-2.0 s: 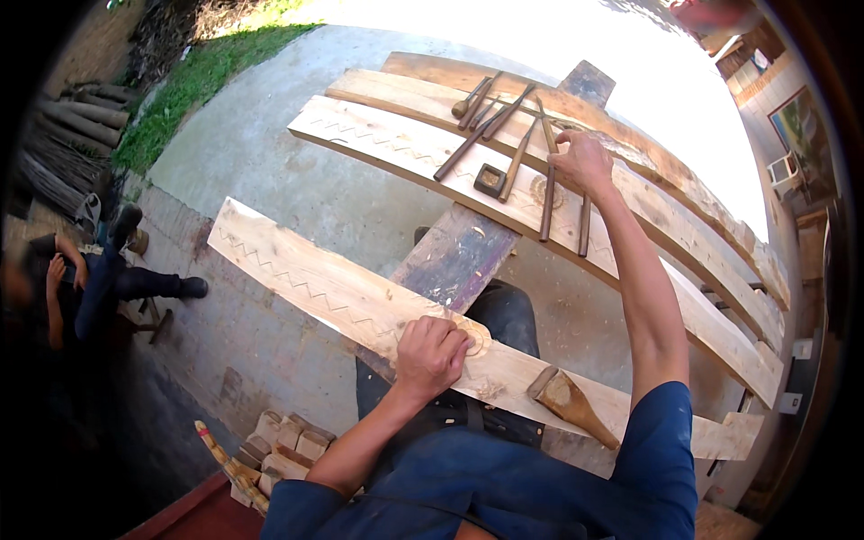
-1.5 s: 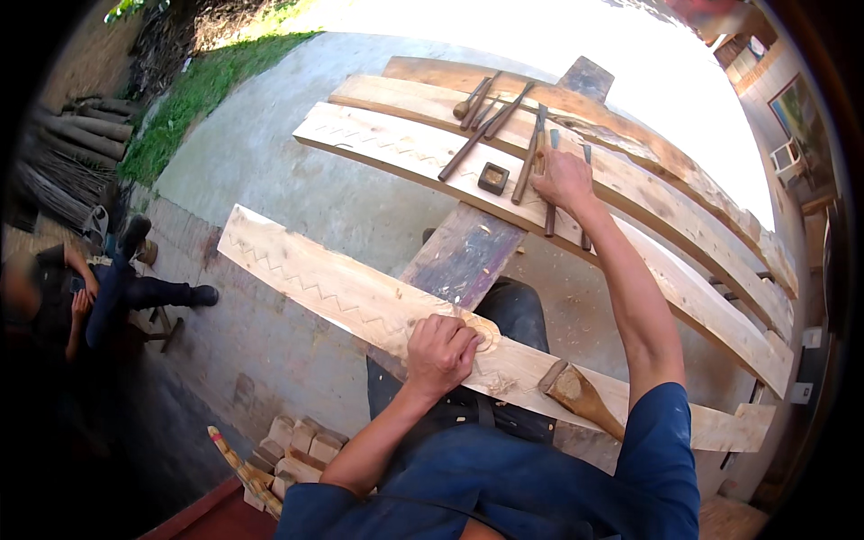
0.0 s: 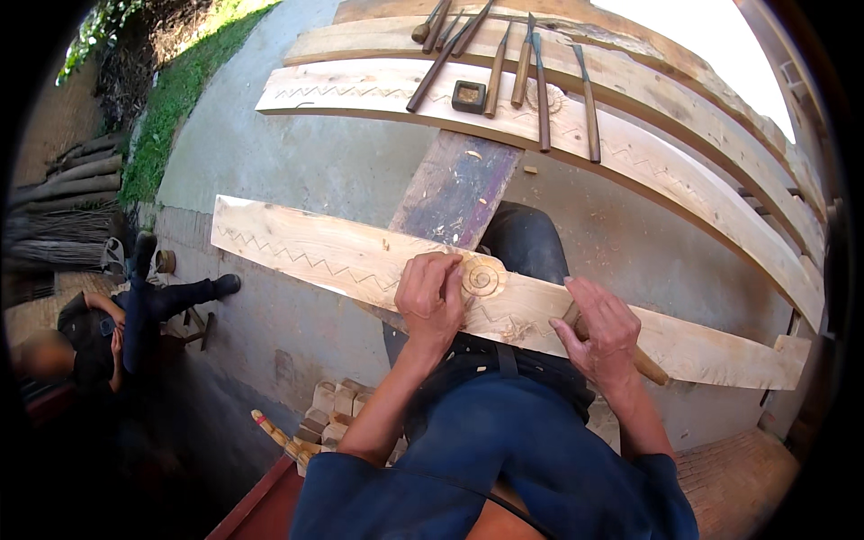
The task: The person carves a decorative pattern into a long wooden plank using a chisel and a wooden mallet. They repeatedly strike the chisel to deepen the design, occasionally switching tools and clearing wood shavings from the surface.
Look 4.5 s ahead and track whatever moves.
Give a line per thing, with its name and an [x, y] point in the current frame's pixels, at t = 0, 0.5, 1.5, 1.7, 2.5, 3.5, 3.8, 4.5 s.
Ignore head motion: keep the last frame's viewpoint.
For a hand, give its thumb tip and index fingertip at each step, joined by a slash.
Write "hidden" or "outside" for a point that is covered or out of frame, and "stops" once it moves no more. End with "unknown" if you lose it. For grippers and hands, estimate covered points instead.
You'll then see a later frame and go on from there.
slim chisel with light wooden handle: [497, 73] [501, 63] [506, 63] [506, 61] [601, 172] [520, 148] [589, 237] hidden
left hand: [453, 264]/[455, 256] [497, 120]/[489, 119] [507, 117]/[503, 108] [509, 106]/[504, 98] [522, 299]/[498, 272] [453, 258]/[448, 250] [450, 250]/[445, 245] [449, 252]/[443, 247]
right hand: [558, 320]/[571, 281] [589, 342]/[597, 309] [598, 327]/[609, 296] [604, 328]/[619, 291] [573, 165]/[582, 132] [501, 135]/[498, 112] [575, 257]/[571, 221] [619, 294]/[621, 243]

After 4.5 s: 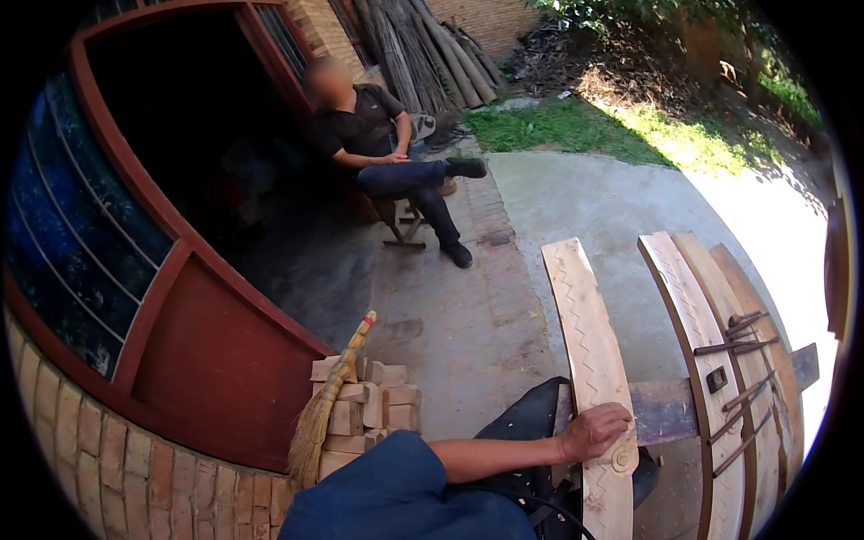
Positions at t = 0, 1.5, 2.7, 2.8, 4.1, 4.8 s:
slim chisel with light wooden handle: hidden [664, 430] [635, 431] stops
left hand: [620, 430]/[623, 425] [534, 435]/[533, 403] [557, 411]/[560, 391] [557, 413]/[565, 388] [525, 396]/[510, 371] [528, 374]/[521, 355]
right hand: outside [661, 423]/[664, 413] [633, 427]/[638, 414] stops

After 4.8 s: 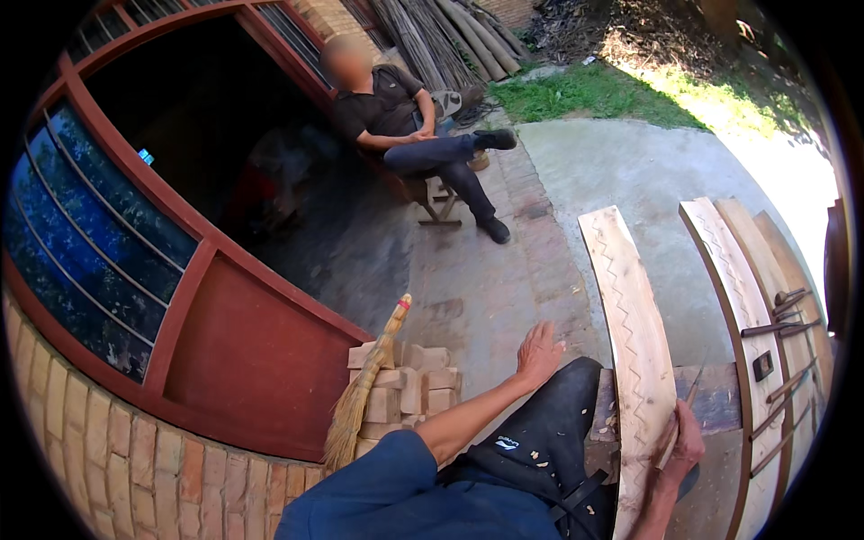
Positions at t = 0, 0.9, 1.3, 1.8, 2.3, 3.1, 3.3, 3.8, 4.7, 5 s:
left hand: [570, 356]/[562, 335] [585, 393]/[568, 364] stops

